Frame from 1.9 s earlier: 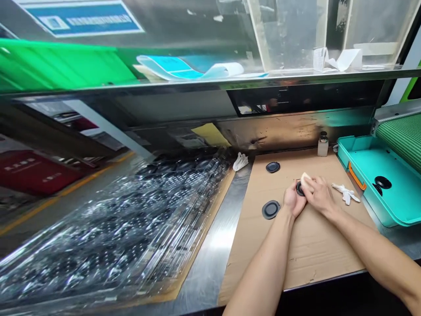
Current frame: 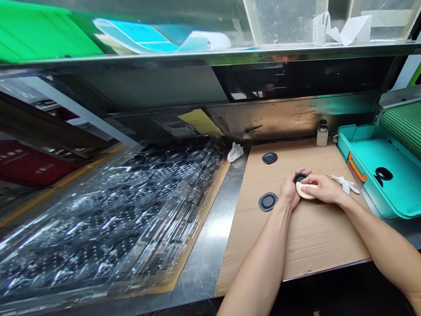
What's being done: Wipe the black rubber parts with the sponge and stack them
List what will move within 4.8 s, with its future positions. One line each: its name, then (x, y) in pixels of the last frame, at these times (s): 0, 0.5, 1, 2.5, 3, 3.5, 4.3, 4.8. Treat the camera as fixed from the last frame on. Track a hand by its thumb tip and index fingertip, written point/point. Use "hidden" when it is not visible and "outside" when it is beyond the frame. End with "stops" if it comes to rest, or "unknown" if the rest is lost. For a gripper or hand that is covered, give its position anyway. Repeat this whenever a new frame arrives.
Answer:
cream round sponge: (305, 190) (302, 179) (305, 181) (310, 181) stops
black round rubber part: (301, 179) hidden hidden (303, 179) (306, 183) (311, 189) stops
small white rag: (346, 184) (346, 184) (346, 184) (323, 170) (318, 177) hidden hidden hidden
left hand: (296, 171)/(305, 170) (295, 171)/(305, 170) (296, 172)/(305, 171) (290, 169)/(310, 171) (298, 172)/(312, 176) (310, 168)/(317, 183) (309, 169)/(318, 180) (304, 171)/(316, 180)
right hand: (304, 188)/(301, 186) (302, 178)/(304, 170) (305, 178)/(307, 170) (322, 169)/(317, 170) (314, 178)/(312, 182) (316, 180)/(314, 186) (315, 181)/(314, 187) (312, 182)/(311, 186)

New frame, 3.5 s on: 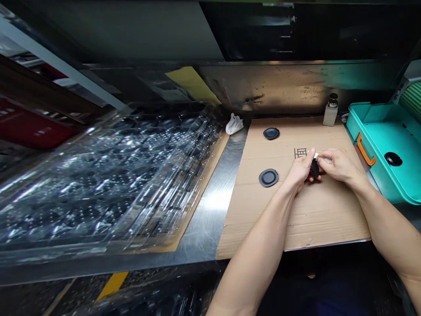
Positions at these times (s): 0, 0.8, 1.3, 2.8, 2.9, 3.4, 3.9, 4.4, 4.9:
cream round sponge: (316, 156) (316, 156) (316, 156) (316, 156) (316, 156) (316, 156) (316, 156) (316, 156) (329, 141)
black round rubber part: (314, 169) (314, 168) (313, 167) (315, 170) (316, 169) (317, 169) (301, 157) (303, 155) (299, 154)
small white rag: hidden hidden hidden hidden hidden (325, 161) (331, 157) (336, 153) (356, 169)
left hand: (317, 146)/(322, 163) (315, 147)/(323, 160) (309, 150)/(321, 160) (313, 151)/(321, 164) (313, 151)/(320, 163) (313, 151)/(322, 166) (296, 153)/(310, 149) (296, 150)/(309, 148) (292, 148)/(304, 144)
right hand: (321, 160)/(318, 166) (320, 161)/(318, 167) (316, 161)/(315, 166) (320, 162)/(320, 166) (319, 161)/(319, 165) (322, 162)/(319, 166) (331, 156)/(328, 158) (335, 154)/(332, 152) (319, 154)/(316, 147)

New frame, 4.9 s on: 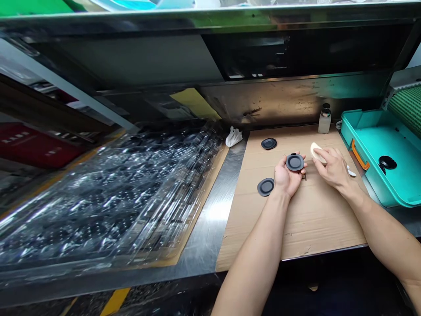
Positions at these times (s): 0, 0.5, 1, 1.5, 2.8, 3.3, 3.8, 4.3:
cream round sponge: (317, 152) (300, 168) (319, 156) hidden (322, 162) (326, 161) (331, 163) (310, 173)
black round rubber part: (295, 162) (296, 161) (296, 164) (312, 163) (308, 176) (268, 184) (269, 192) (254, 203)
left hand: (288, 157)/(299, 153) (290, 158)/(301, 157) (288, 157)/(300, 155) (323, 168)/(301, 143) (316, 179)/(311, 167) (275, 190)/(275, 169) (275, 194)/(273, 179) (263, 205)/(257, 190)
right hand: (314, 162)/(311, 155) (303, 175)/(296, 173) (316, 165)/(315, 163) (314, 173)/(313, 171) (317, 168)/(318, 166) (317, 167)/(318, 167) (317, 168)/(318, 167) (305, 179)/(301, 173)

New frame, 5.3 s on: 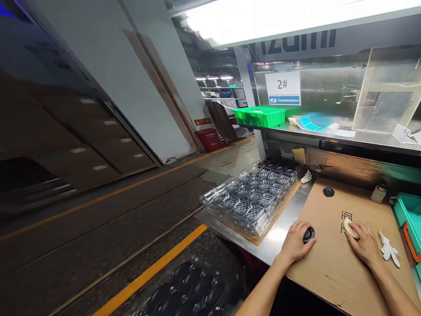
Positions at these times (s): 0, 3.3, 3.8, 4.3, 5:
cream round sponge: (350, 228) (346, 226) hidden hidden (364, 215)
black round rubber part: hidden outside outside outside (337, 214)
right hand: (349, 233)/(349, 224) (342, 234)/(344, 229) (342, 234)/(344, 232) unknown

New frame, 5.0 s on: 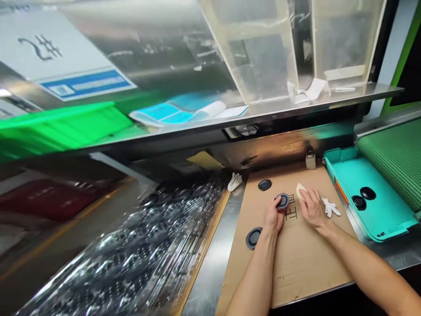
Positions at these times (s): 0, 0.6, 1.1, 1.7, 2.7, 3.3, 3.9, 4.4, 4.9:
cream round sponge: (301, 191) (291, 208) (292, 202) (291, 208) (290, 207) (292, 202) (294, 200) (290, 217) (300, 217)
black round rubber part: (282, 202) (287, 203) (290, 203) (295, 199) (290, 197) (292, 198) (298, 198) (277, 195) (288, 197)
small white rag: (330, 208) (330, 208) (330, 208) (330, 208) (330, 208) (330, 208) (330, 208) (330, 208) (316, 197)
left hand: (282, 199)/(282, 196) (286, 197)/(293, 194) (287, 197)/(294, 195) (288, 198)/(295, 195) (282, 198)/(290, 193) (284, 197)/(292, 193) (284, 196)/(293, 192) (268, 194)/(275, 188) (277, 197)/(287, 192)
right hand: (301, 203)/(298, 193) (291, 213)/(286, 203) (292, 207)/(289, 200) (292, 210)/(289, 203) (289, 215)/(286, 206) (290, 207)/(289, 198) (292, 205)/(290, 194) (290, 222)/(287, 216) (313, 196)/(314, 197)

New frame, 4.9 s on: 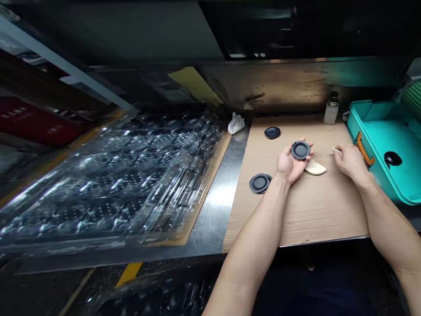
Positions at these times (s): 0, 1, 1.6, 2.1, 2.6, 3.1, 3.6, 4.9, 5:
black round rubber part: (301, 150) (315, 167) (316, 167) (307, 156) (311, 160) (310, 159) (309, 160) (310, 166) (308, 165)
small white rag: (337, 152) (324, 161) (325, 159) (330, 154) (319, 157) (319, 158) (320, 166) hidden hidden
left hand: (292, 143)/(305, 139) (312, 148)/(321, 168) (314, 149)/(324, 168) (303, 147)/(317, 150) (307, 147)/(315, 156) (306, 146)/(315, 154) (302, 144)/(316, 161) (306, 147)/(312, 164) (304, 147)/(312, 163)
right hand: (333, 151)/(333, 152) (319, 158)/(317, 162) (320, 159)/(318, 164) (322, 151)/(319, 148) (315, 160)/(312, 162) (317, 157)/(314, 158) (312, 161)/(306, 161) (313, 160)/(310, 161) (314, 161)/(312, 162)

